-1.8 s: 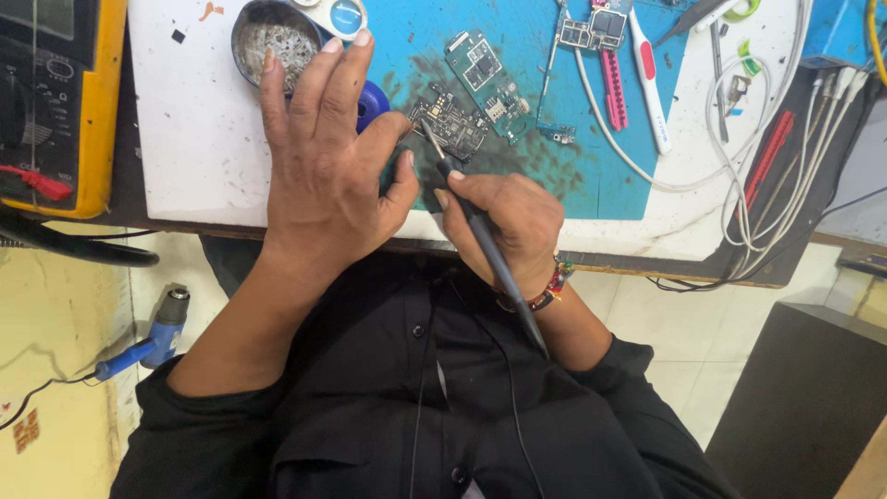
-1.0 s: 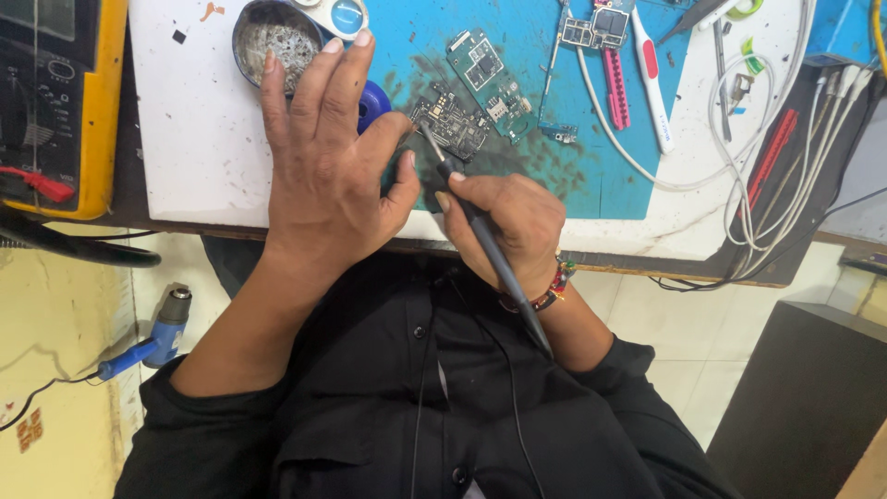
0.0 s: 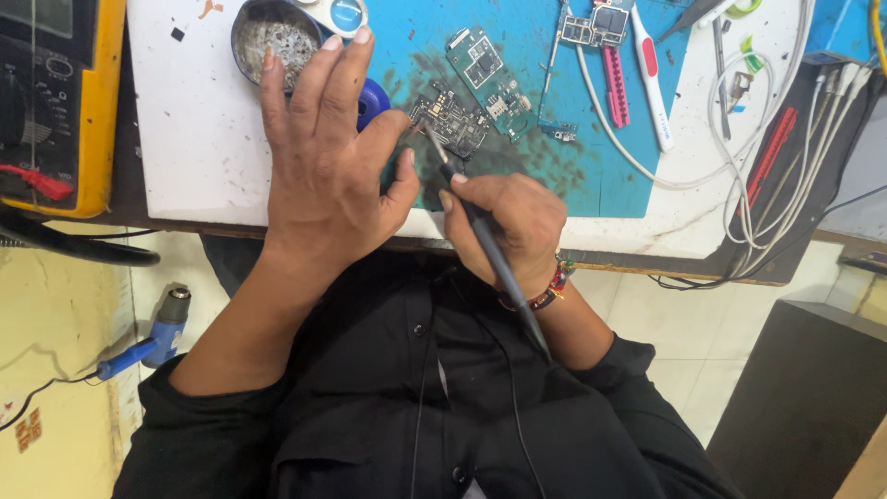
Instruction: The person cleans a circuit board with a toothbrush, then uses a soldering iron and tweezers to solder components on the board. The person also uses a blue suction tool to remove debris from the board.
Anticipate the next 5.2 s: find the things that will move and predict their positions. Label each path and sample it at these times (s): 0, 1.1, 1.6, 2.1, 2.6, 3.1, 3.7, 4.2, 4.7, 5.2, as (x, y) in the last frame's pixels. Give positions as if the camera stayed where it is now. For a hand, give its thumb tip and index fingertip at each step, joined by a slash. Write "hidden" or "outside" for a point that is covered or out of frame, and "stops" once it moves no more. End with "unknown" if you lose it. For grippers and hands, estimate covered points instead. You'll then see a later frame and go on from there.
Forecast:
left hand: (404, 156)/(393, 131) (404, 155)/(393, 132) (407, 156)/(396, 125) (477, 129)/(479, 95) (482, 124)/(465, 82) (475, 69)/(445, 38) (384, 166)/(379, 152) (403, 185)/(396, 174) stops

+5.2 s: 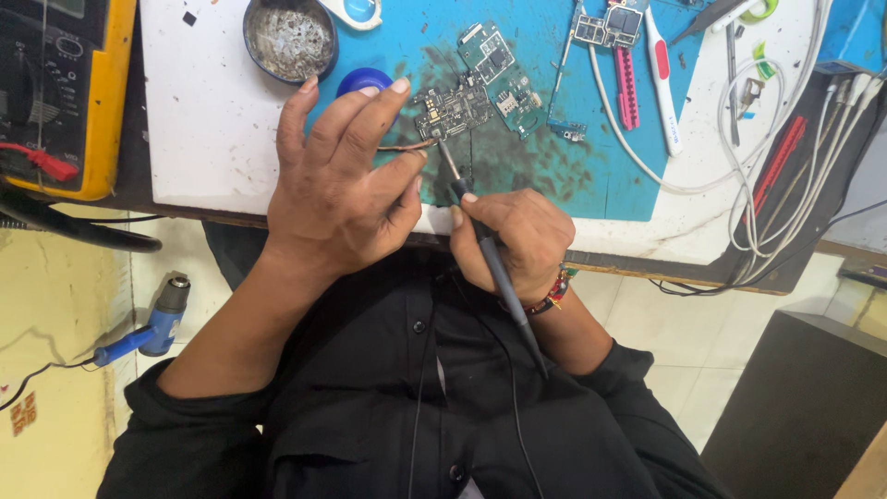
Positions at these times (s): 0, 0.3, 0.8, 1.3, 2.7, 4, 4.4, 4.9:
black soldering iron: (491, 252) (490, 252) (487, 247) (489, 251) (535, 228) (523, 216) stops
round blue spool of copper wick: (366, 94) (366, 94) (366, 94) (369, 106) (439, 86) (439, 79) (439, 79) hidden
left hand: (410, 181)/(404, 167) (388, 162)/(374, 135) (388, 160)/(374, 132) (388, 136)/(343, 77) (439, 116)/(401, 91) (438, 117)/(410, 107) (446, 142)/(442, 133) (440, 139)/(438, 136)
right hand: (460, 208)/(470, 200) (459, 207)/(469, 201) (457, 207)/(466, 197) (459, 208)/(468, 198) (500, 180)/(520, 170) (486, 173)/(506, 158) stops

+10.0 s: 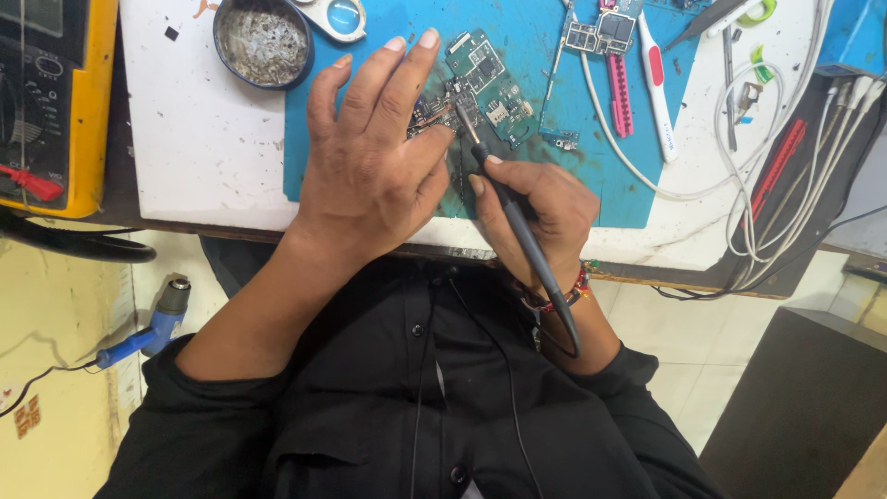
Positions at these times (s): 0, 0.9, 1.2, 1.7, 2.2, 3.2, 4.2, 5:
black soldering iron: (518, 223) (521, 221) (523, 221) (533, 219) (533, 217) (533, 218) (562, 221) (531, 191)
round blue spool of copper wick: hidden (416, 97) (416, 97) (416, 97) (416, 97) (416, 97) (416, 97) (387, 124)
left hand: (430, 149)/(429, 144) (431, 151)/(430, 143) (434, 152)/(427, 146) (431, 151)/(426, 144) (431, 151)/(429, 143) (431, 150)/(428, 144) (417, 119)/(364, 45) (402, 122)/(365, 76)
right hand: (477, 180)/(496, 165) (481, 180)/(499, 165) (483, 178)/(500, 161) (489, 174)/(505, 157) (489, 173)/(505, 155) (488, 172)/(506, 155) (528, 171)/(546, 156) (505, 165)/(519, 114)

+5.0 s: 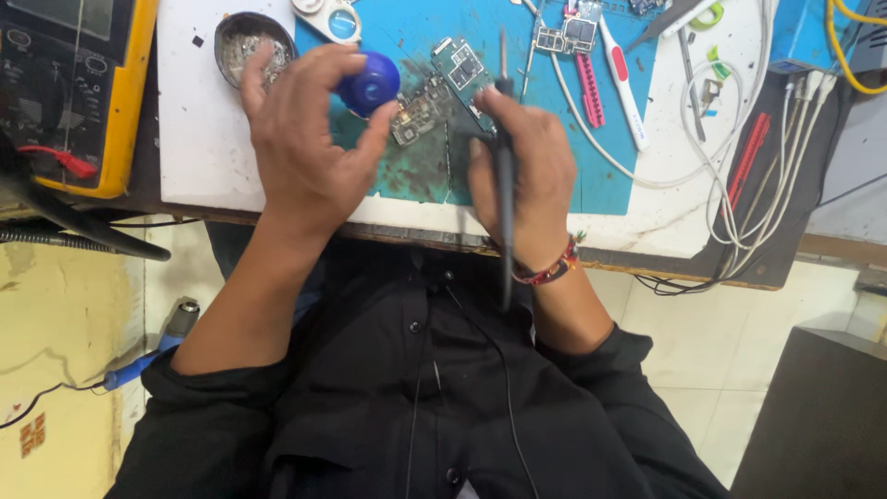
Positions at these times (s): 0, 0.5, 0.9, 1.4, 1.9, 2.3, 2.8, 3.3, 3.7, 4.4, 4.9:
black soldering iron: (506, 166) (457, 150) (471, 160) (517, 214) (503, 212) stops
round blue spool of copper wick: (369, 85) (335, 74) (349, 103) (377, 127) (376, 125) (375, 124) (377, 127) (377, 128) (369, 120) (369, 138) (375, 131)
small dark circuit board: (421, 111) (405, 118) (411, 109) stops
left hand: (391, 110)/(357, 66) (350, 92)/(310, 53) (360, 129)/(306, 99) (387, 159)/(334, 130) (387, 156)/(332, 125) (384, 154)/(331, 127) (385, 155)/(333, 128) (385, 153)/(339, 119) (381, 139)/(353, 103) (403, 154)/(384, 132) (421, 166)/(398, 140)
right hand: (482, 146)/(489, 94) (427, 141)/(426, 73) (445, 131)/(464, 80) (484, 173)/(494, 154) (464, 177)/(477, 166) stops

